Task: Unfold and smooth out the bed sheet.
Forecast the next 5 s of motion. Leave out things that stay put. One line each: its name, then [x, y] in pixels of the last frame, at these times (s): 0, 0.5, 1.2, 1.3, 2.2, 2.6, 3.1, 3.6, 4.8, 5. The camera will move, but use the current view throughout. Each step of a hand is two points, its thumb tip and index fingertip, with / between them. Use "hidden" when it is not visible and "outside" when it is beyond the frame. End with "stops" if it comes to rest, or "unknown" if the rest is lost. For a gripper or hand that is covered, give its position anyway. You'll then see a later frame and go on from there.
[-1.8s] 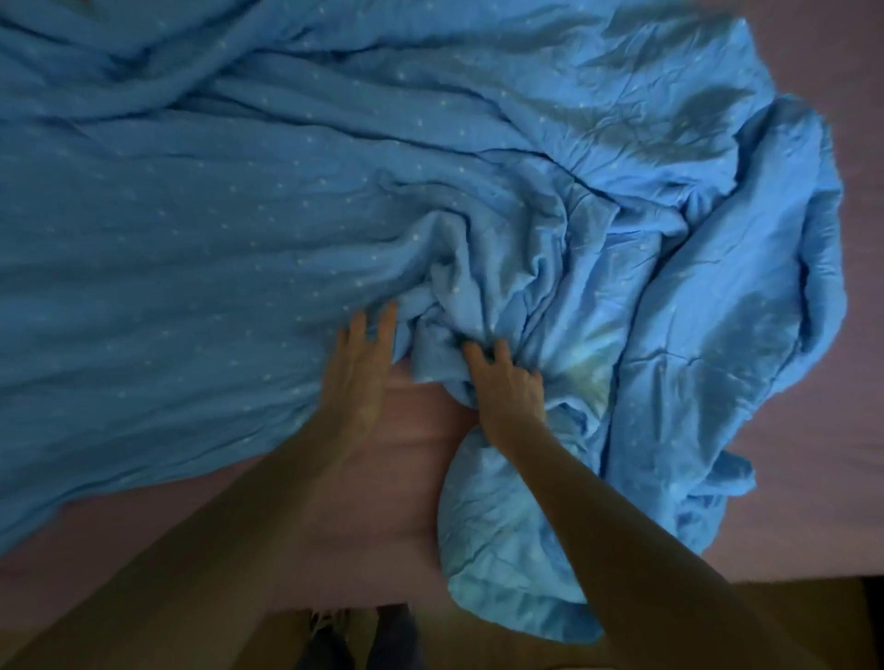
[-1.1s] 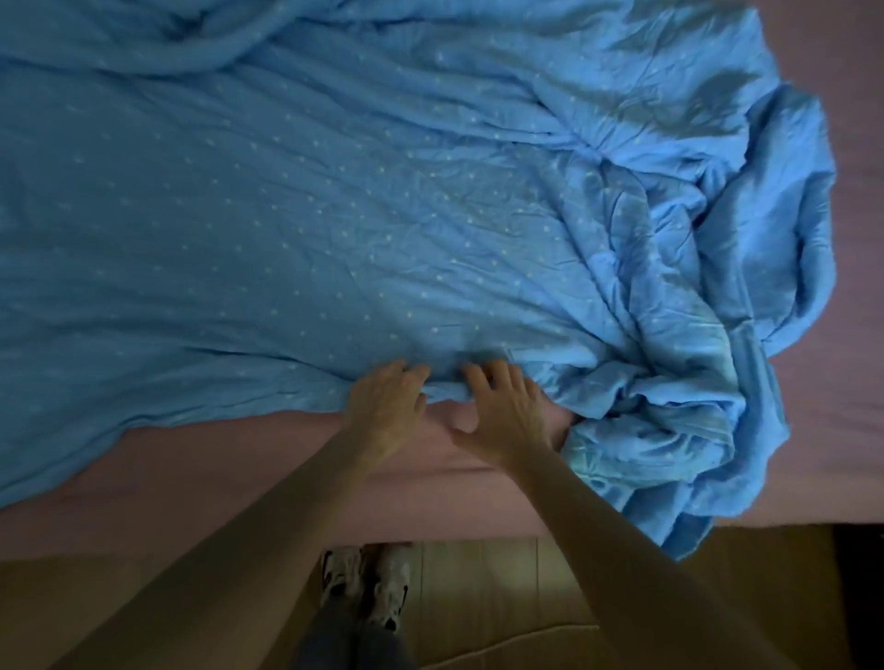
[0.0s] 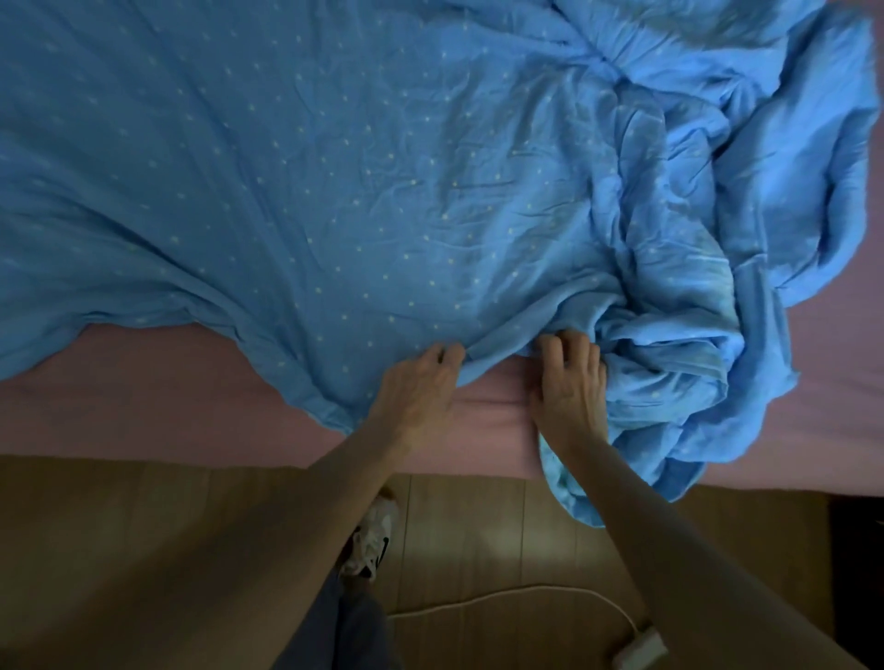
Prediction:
blue dotted bed sheet: [435, 180] [446, 190] [372, 208] [362, 212] [269, 201] [189, 200] [128, 197] [182, 197] [415, 251] [402, 260]
left hand: [445, 379]/[452, 357] [445, 416]/[458, 403] [273, 384]/[281, 371] [235, 387]/[233, 361] [155, 462]/[164, 425] outside outside outside/[4, 364] [465, 480]/[463, 467] [450, 528]/[450, 520]
right hand: [549, 380]/[548, 347] [582, 433]/[582, 431] [342, 415]/[353, 387] [291, 425]/[308, 391] [268, 464]/[257, 436] [81, 459]/[75, 415] [46, 416]/[49, 407] [171, 393]/[165, 349] [523, 468]/[513, 461] [511, 526]/[496, 509]

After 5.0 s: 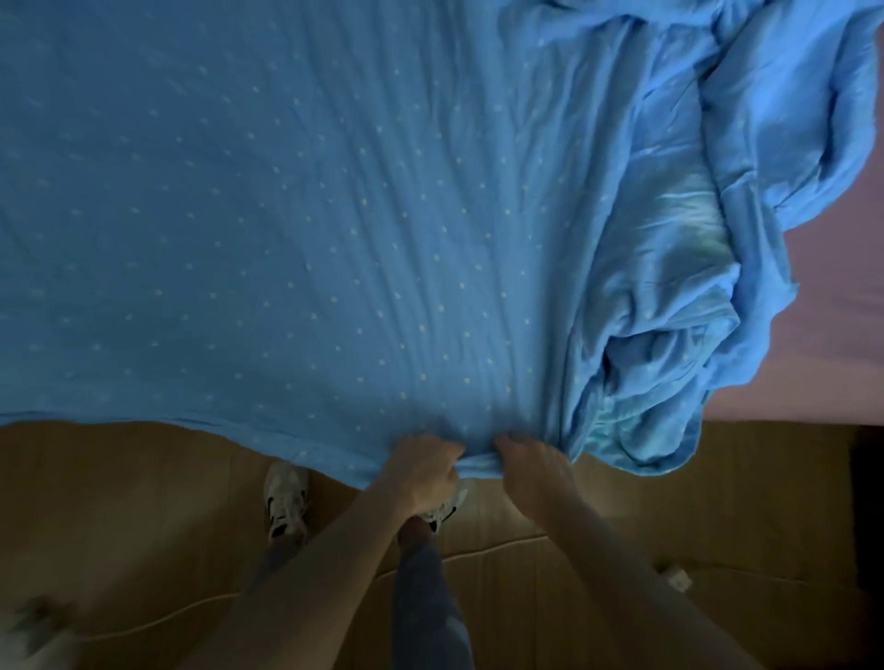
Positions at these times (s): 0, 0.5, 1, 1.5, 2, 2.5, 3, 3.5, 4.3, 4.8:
blue dotted bed sheet: [394, 214] [326, 190] [317, 200] [338, 195] [358, 195] [373, 192] [388, 179] [388, 179] [591, 99] [693, 127]
left hand: [450, 462]/[451, 455] [144, 439]/[146, 395] [104, 392]/[122, 370] [86, 458]/[103, 454] outside outside [257, 369]/[274, 305] [525, 376]/[557, 334] [710, 314]/[697, 264] [840, 308]/[843, 285]
right hand: [509, 458]/[496, 445] [245, 419]/[242, 388] [221, 399]/[209, 375] [193, 440]/[208, 434] [47, 399]/[24, 363] outside [373, 361]/[367, 290] [651, 352]/[641, 313] [757, 300]/[754, 259] outside

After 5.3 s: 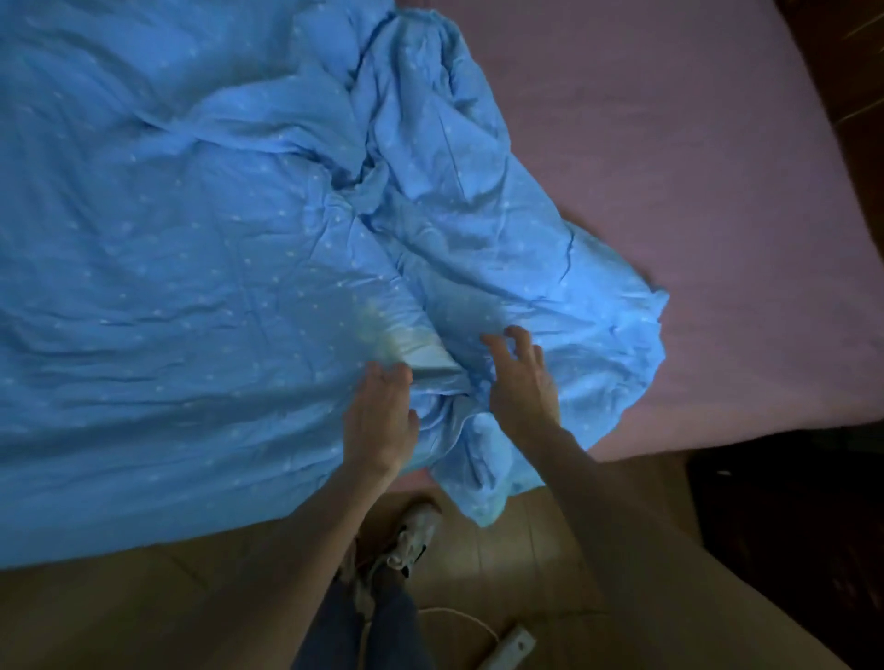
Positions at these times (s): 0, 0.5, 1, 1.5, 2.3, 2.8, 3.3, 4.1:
blue dotted bed sheet: [262, 276] [291, 305] [342, 308] [338, 318] [399, 316] [414, 279] [427, 219] [524, 199]
left hand: [406, 411]/[403, 381] [411, 412]/[417, 408] [468, 432]/[449, 416] [477, 451]/[476, 432] [563, 399]/[582, 351] [596, 342]/[608, 306] [578, 252]/[614, 218] [627, 222]/[661, 202]
right hand: [503, 385]/[486, 337] [603, 336]/[599, 318] [518, 399]/[520, 369] [546, 449]/[542, 417] [637, 388]/[630, 348] [662, 378]/[660, 366] [600, 330]/[623, 277] [715, 318]/[727, 286]

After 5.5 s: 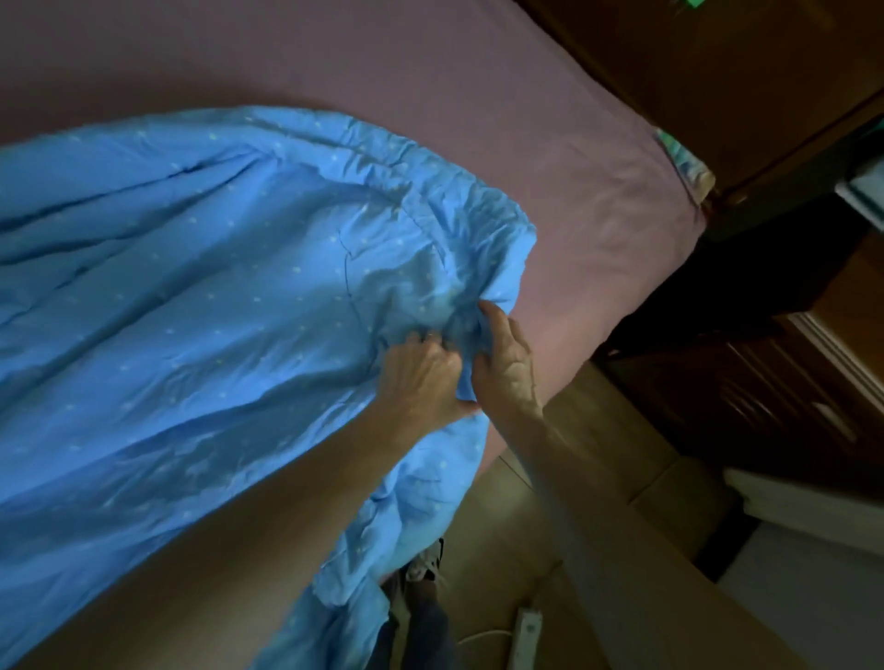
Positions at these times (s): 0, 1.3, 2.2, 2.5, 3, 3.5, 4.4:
blue dotted bed sheet: [207, 332] [248, 384] [286, 285] [288, 266] [329, 258] [364, 255] [366, 290]
left hand: [481, 400]/[445, 354] [472, 406]/[482, 395] [490, 225]/[520, 188] [471, 229]/[478, 231] [504, 203]/[518, 182] [516, 184]/[524, 164] [561, 254]/[577, 208]
right hand: [484, 354]/[483, 304] [557, 371]/[537, 352] [526, 279]/[529, 236] [490, 293]/[497, 279] [598, 264]/[608, 250] [604, 276]/[596, 240] [580, 283]/[549, 258]

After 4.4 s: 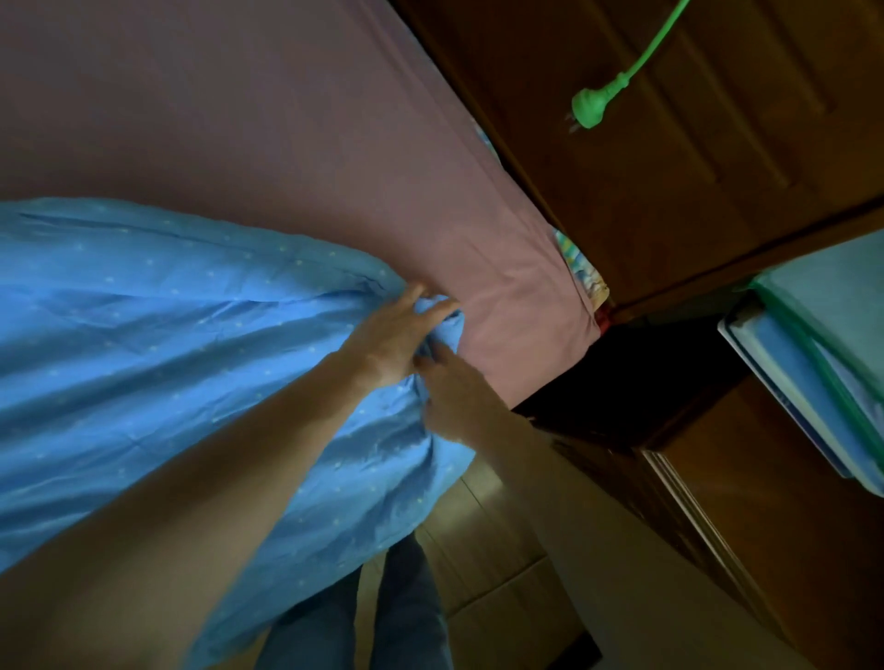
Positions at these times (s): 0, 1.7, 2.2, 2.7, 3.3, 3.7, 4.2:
blue dotted bed sheet: [180, 380] [185, 457] [159, 467] [173, 455] [146, 383] [180, 327] [232, 336]
left hand: [423, 354]/[450, 309] [438, 433]/[444, 419] unknown
right hand: [430, 391]/[409, 357] [487, 376]/[465, 369] [432, 394]/[437, 341] [534, 416]/[520, 370] [465, 379]/[462, 319] [465, 359]/[479, 309] [481, 372]/[465, 346]

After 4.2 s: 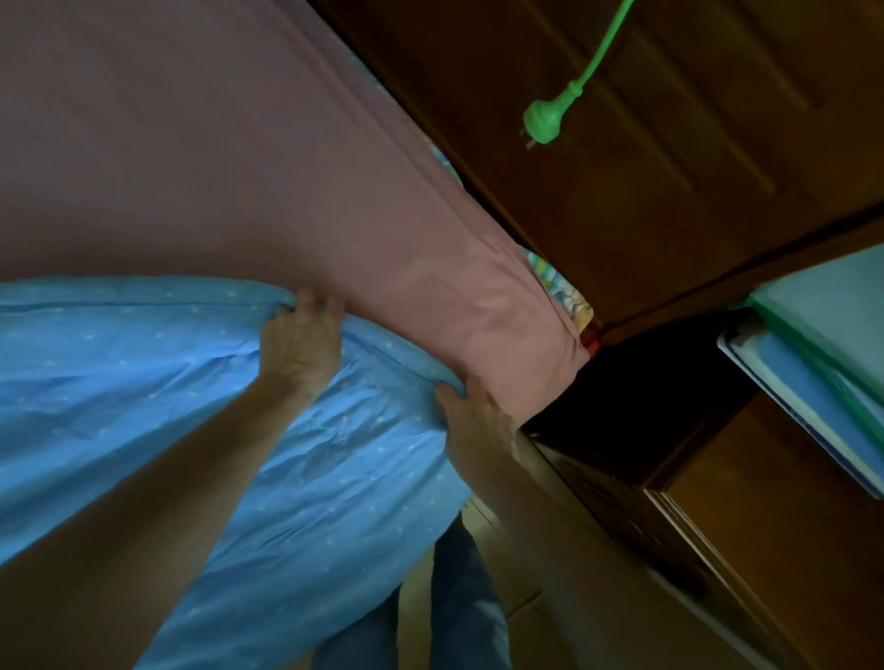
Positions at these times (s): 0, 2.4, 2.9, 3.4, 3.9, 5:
blue dotted bed sheet: [180, 414] [273, 366] [263, 347] [261, 333] [250, 247] [219, 194]
right hand: [459, 416]/[440, 388] [399, 186]/[397, 166] [376, 180]/[387, 164] [342, 184]/[370, 172] [372, 125]/[391, 106] [363, 213]/[374, 159]

